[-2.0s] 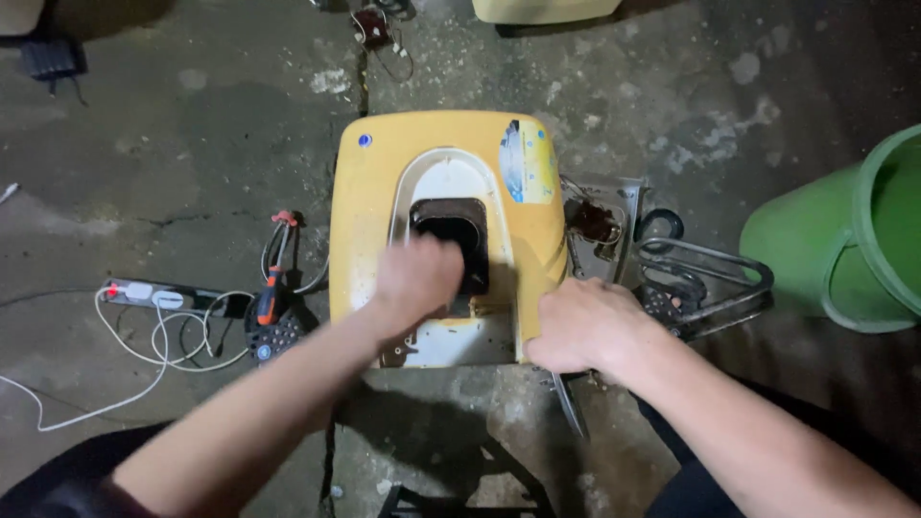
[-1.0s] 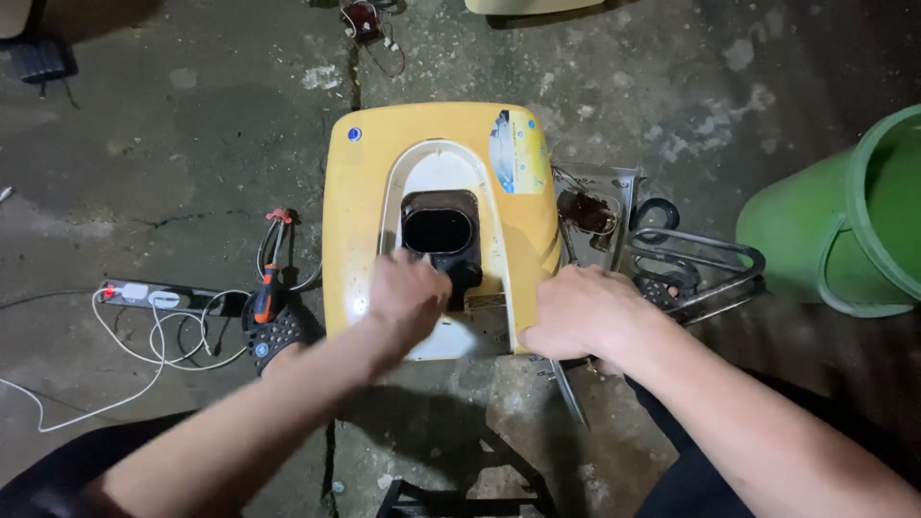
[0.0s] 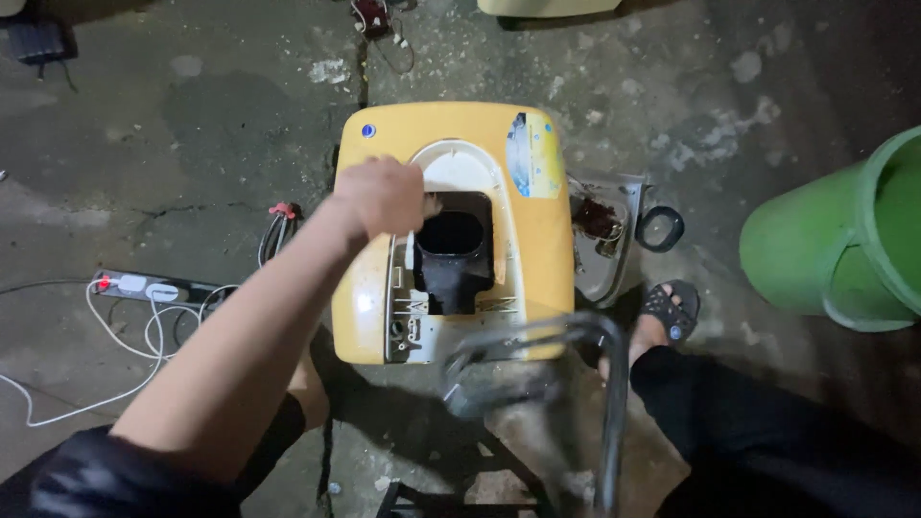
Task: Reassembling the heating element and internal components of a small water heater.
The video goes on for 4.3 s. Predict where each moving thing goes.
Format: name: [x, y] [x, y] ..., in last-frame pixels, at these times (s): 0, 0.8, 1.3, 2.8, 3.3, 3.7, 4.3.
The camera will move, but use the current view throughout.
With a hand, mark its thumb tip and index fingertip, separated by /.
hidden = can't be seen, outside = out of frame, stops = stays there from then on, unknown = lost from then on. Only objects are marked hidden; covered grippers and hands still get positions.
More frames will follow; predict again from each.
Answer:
metal heating element with oval flange: [568, 377] [702, 303] [697, 236] [667, 228] [669, 228] [625, 233] [596, 258]
small dirty rag: [429, 206] [409, 182] hidden [266, 224] stops
left hand: [421, 203]/[398, 212] [392, 167]/[398, 170] [273, 183]/[269, 157] [432, 198]/[432, 204] [425, 192]/[427, 202] [444, 183]/[438, 195] [416, 184]/[412, 192]
right hand: outside [652, 398]/[637, 384] [580, 271]/[583, 269] [540, 271]/[561, 276] [541, 271]/[562, 280] [505, 277]/[516, 284] [444, 235]/[455, 230]

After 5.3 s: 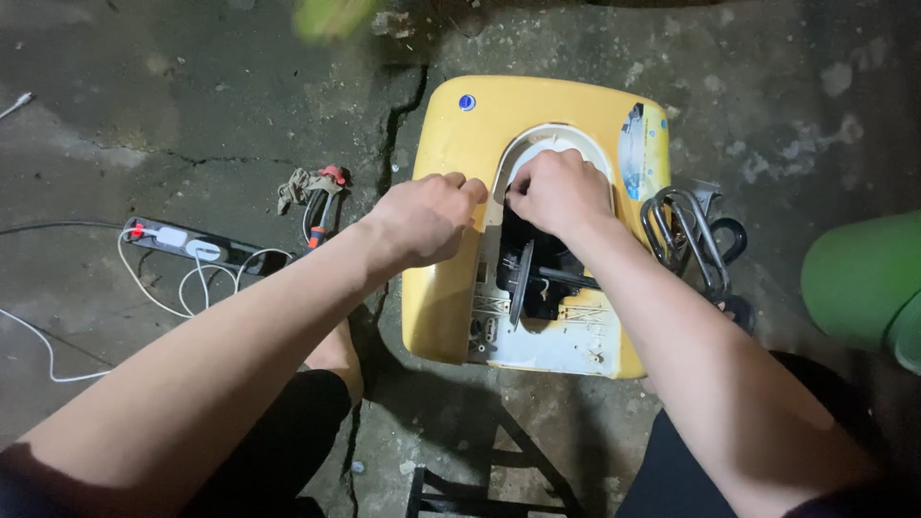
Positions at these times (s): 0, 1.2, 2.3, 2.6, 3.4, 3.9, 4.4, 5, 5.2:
metal heating element with oval flange: [669, 252] [669, 252] [669, 252] [669, 252] [645, 222] [664, 210] [726, 169] [626, 113] [621, 114]
left hand: [468, 216]/[465, 200] [499, 168]/[505, 173] [595, 220]/[594, 216] [465, 191]/[480, 195] [440, 234]/[433, 241] [601, 132]/[612, 184] [645, 203]/[656, 193] [540, 200]/[530, 176] [545, 197]/[535, 173]
right hand: [524, 194]/[519, 196] [545, 145]/[545, 146] [740, 190]/[751, 170] [692, 257]/[675, 240] [621, 250]/[619, 248] [688, 200]/[693, 185] [757, 127]/[775, 98] [667, 273]/[676, 267] [662, 272]/[667, 269]

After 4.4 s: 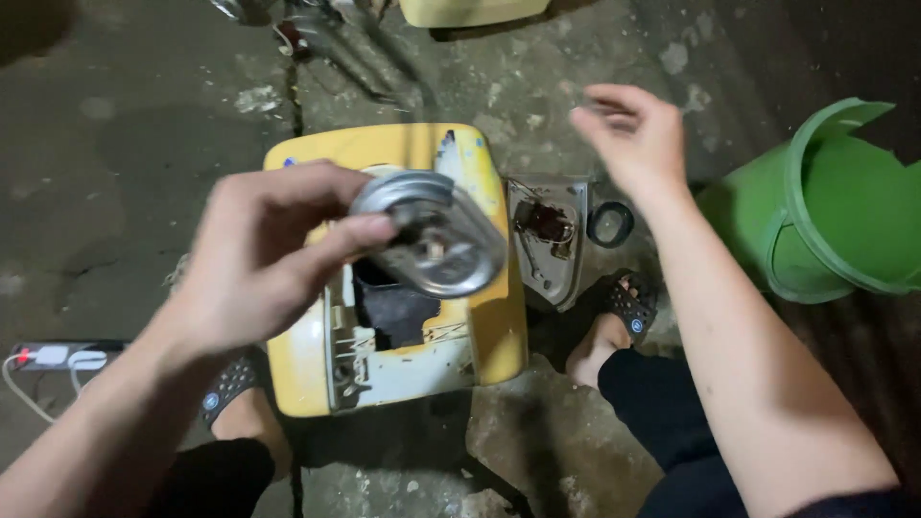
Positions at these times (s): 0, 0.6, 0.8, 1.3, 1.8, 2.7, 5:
metal heating element with oval flange: [414, 194] [363, 190] [367, 196] [384, 180] [386, 169] [338, 213] [600, 85]
black oval rubber gasket: [610, 223] [610, 223] [610, 223] [595, 203] [557, 48] [3, 350] [563, 97]
left hand: [385, 234]/[397, 222] [335, 247]/[327, 227] [341, 243]/[333, 223] [360, 225]/[362, 206] [359, 219]/[371, 195] [256, 254]/[276, 220] outside
right hand: [578, 125]/[587, 97] [604, 265]/[611, 257] [601, 265]/[605, 261] [612, 244]/[615, 246] [621, 96]/[626, 83] [469, 231]/[437, 215] [657, 76]/[649, 63]

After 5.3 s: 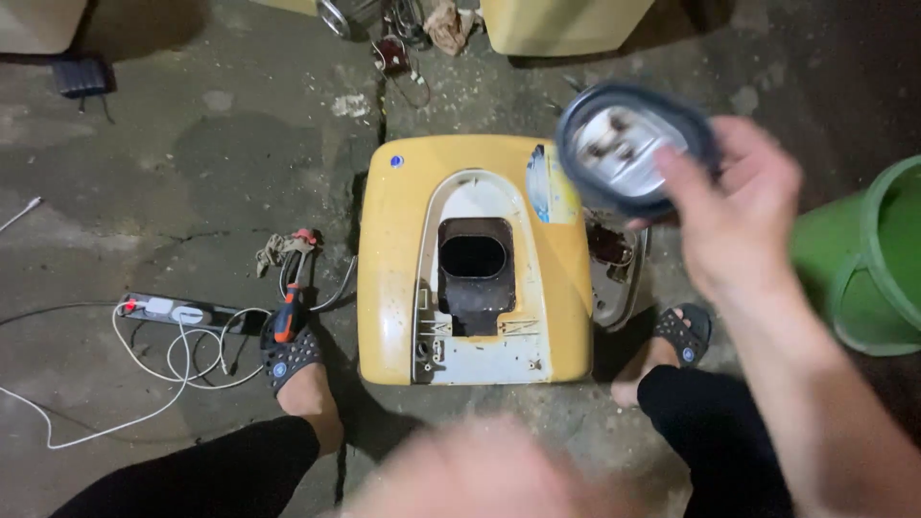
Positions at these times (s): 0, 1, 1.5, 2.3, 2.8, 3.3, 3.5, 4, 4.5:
metal heating element with oval flange: [622, 155] [488, 210] [525, 182] [499, 192] [454, 244] [462, 240] [478, 237] [504, 247] [508, 276]
black oval rubber gasket: [636, 150] [530, 265] [556, 222] [503, 228] [484, 265] [481, 247] [489, 231] [509, 244] [510, 271]
right hand: [664, 161]/[673, 127] [563, 238]/[537, 243] [586, 214]/[581, 183] [532, 243]/[533, 198] [504, 253]/[504, 216] [519, 225]/[524, 195] [522, 227]/[533, 185] [533, 228]/[537, 181] [546, 225]/[542, 212]

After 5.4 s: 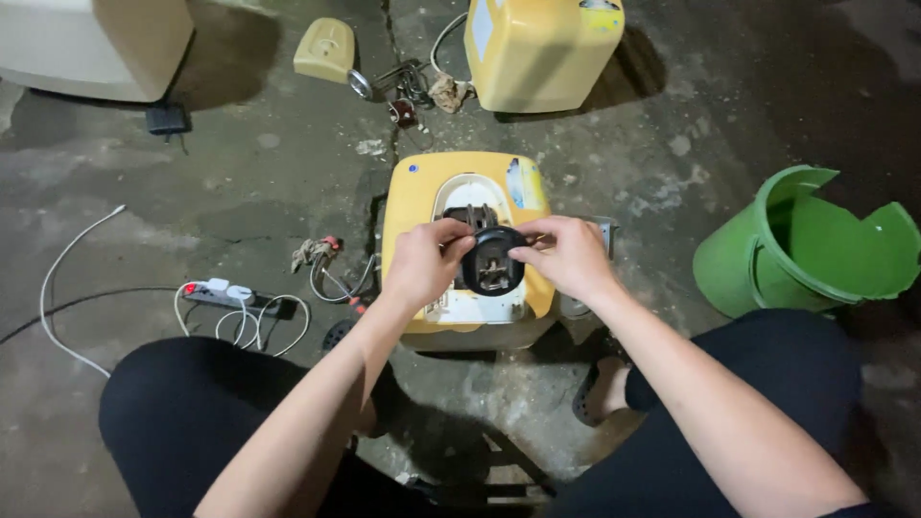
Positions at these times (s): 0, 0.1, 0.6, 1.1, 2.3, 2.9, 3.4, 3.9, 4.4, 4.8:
metal heating element with oval flange: [491, 252] [489, 253] [488, 255] [485, 254] [484, 265] [484, 256] [488, 259] [487, 269] [488, 273] [492, 250]
black oval rubber gasket: [494, 260] [493, 260] [492, 262] [488, 262] [487, 279] [485, 264] [493, 270] [493, 293] [491, 298] [494, 273]
left hand: [469, 244]/[471, 235] [470, 248]/[473, 238] [477, 263]/[468, 239] [470, 259]/[466, 238] [471, 266]/[475, 256] [466, 250]/[466, 233] [473, 263]/[468, 251] [477, 285]/[478, 279] [476, 291]/[479, 283] [481, 272]/[478, 259]
right hand: [517, 259]/[515, 231] [514, 254]/[517, 233] [512, 258]/[519, 236] [513, 267]/[511, 232] [514, 260]/[508, 253] [514, 241]/[511, 227] [502, 252]/[491, 236] [511, 291]/[509, 270] [510, 300]/[512, 283] [512, 278]/[514, 256]

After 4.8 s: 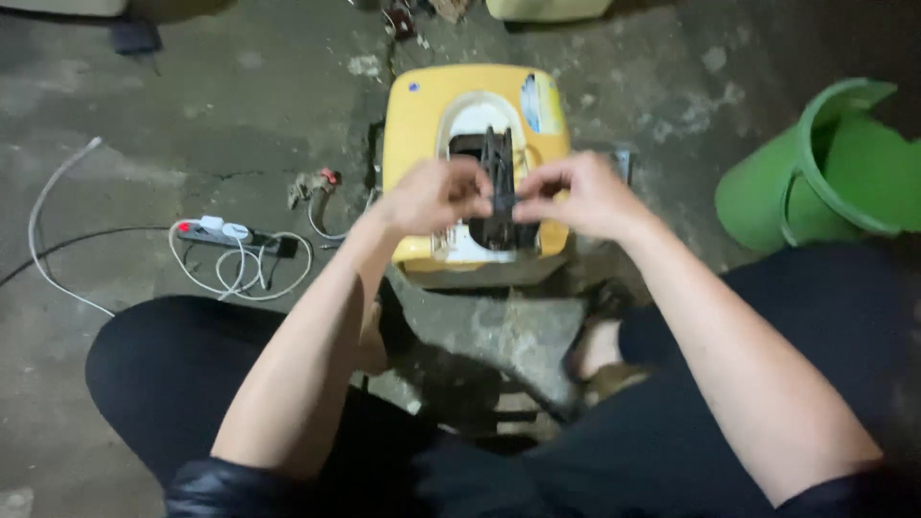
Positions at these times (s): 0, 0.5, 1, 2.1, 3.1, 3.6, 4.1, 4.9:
metal heating element with oval flange: [501, 190] [488, 202] [500, 201] [488, 194] [504, 193] [507, 197] [498, 194] [473, 214]
black oval rubber gasket: [502, 216] [491, 218] [504, 224] [488, 202] [502, 189] [507, 192] [496, 190] [474, 207]
left hand: [488, 215]/[485, 200] [476, 205]/[470, 191] [483, 217]/[477, 207] [472, 179]/[473, 165] [485, 172]/[494, 145] [484, 182]/[492, 152] [471, 177]/[478, 149] [463, 175]/[461, 172]
right hand: [522, 221]/[524, 197] [521, 208]/[513, 189] [531, 215]/[525, 190] [517, 183]/[512, 167] [541, 187]/[539, 159] [524, 191]/[541, 173] [529, 184]/[531, 168] [502, 197]/[503, 185]

